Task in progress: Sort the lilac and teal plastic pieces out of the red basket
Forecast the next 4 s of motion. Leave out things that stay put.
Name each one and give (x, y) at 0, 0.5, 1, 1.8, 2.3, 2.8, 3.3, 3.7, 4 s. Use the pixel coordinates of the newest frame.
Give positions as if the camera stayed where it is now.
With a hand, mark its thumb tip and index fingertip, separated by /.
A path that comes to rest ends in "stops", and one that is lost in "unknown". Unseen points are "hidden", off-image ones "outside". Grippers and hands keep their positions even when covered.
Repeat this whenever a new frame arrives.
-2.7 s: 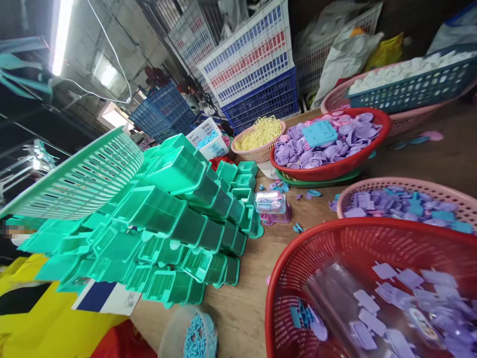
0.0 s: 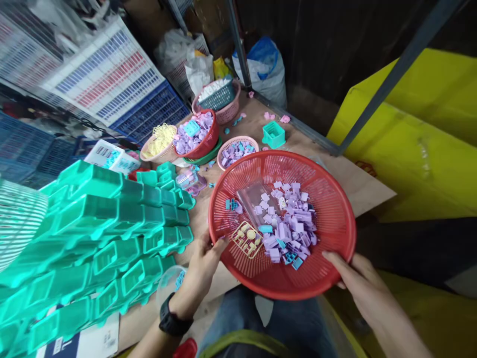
large red plastic basket: (282, 225) (272, 232) (256, 244) (233, 249) (228, 246) (220, 248) (209, 248) (206, 254) (200, 254)
handful of lilac plastic pieces: hidden hidden hidden hidden hidden hidden hidden (222, 245) (233, 229)
left hand: (231, 236)/(232, 231) (221, 242)/(223, 231) (207, 250)/(211, 240) (184, 265)/(194, 250) (181, 267)/(189, 255) (173, 273)/(182, 261) (163, 282)/(171, 269) (161, 292)/(169, 283) (156, 297)/(163, 284)
right hand: (321, 250)/(320, 256) (323, 251)/(342, 237) (289, 228)/(285, 220) (271, 226)/(264, 214) (235, 278)/(234, 248) (228, 274)/(224, 257) (226, 250)/(228, 245) (213, 248)/(217, 246) (217, 233)/(229, 231)

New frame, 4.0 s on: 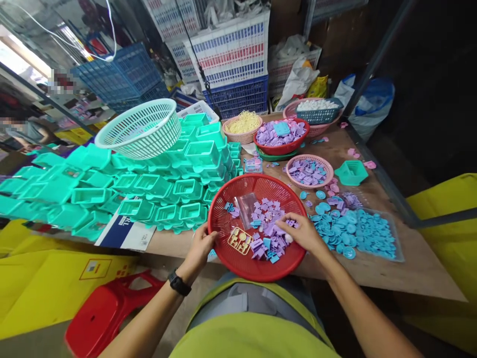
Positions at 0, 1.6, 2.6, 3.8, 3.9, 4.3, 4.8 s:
large red plastic basket: (258, 227) (242, 232) (239, 229) stops
handful of lilac plastic pieces: hidden hidden hidden hidden hidden (258, 232) (270, 222)
left hand: (220, 234)/(220, 229) (210, 244)/(211, 239) stops
right hand: (277, 221)/(280, 225) (255, 243)/(250, 235) (285, 194)/(287, 187) (259, 235)/(254, 231) (258, 235)/(253, 232) (258, 234)/(256, 230) (261, 226)/(261, 221)

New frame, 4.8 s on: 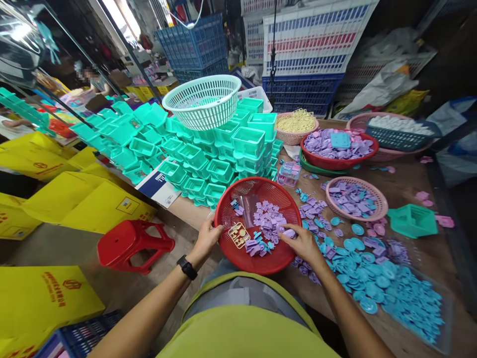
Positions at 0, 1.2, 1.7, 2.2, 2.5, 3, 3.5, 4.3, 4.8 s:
handful of lilac and white pieces: hidden hidden hidden hidden (277, 229) (315, 218) (327, 221) (316, 213) (318, 208)
left hand: (223, 229)/(227, 224) (233, 225)/(237, 221) (229, 225)/(233, 219) (232, 226)/(237, 219) (230, 223)/(230, 221) (232, 223)/(231, 221) (224, 224)/(223, 222) (228, 223)/(228, 220) (230, 224)/(232, 218)
right hand: (278, 233)/(278, 228) (290, 218)/(285, 211) (316, 214)/(320, 208) (272, 238)/(268, 226) (273, 232)/(272, 221) (317, 208)/(313, 207) (331, 212)/(328, 210) (319, 209)/(318, 208) (307, 207)/(309, 202)

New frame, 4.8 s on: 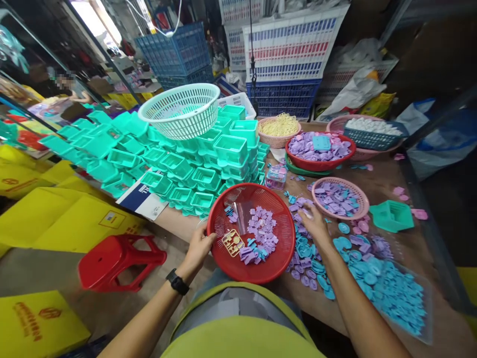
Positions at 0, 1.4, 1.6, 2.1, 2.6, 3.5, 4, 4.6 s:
small bunch of pale lilac pieces: hidden hidden (257, 218) (265, 223) (271, 245) (302, 222) hidden hidden

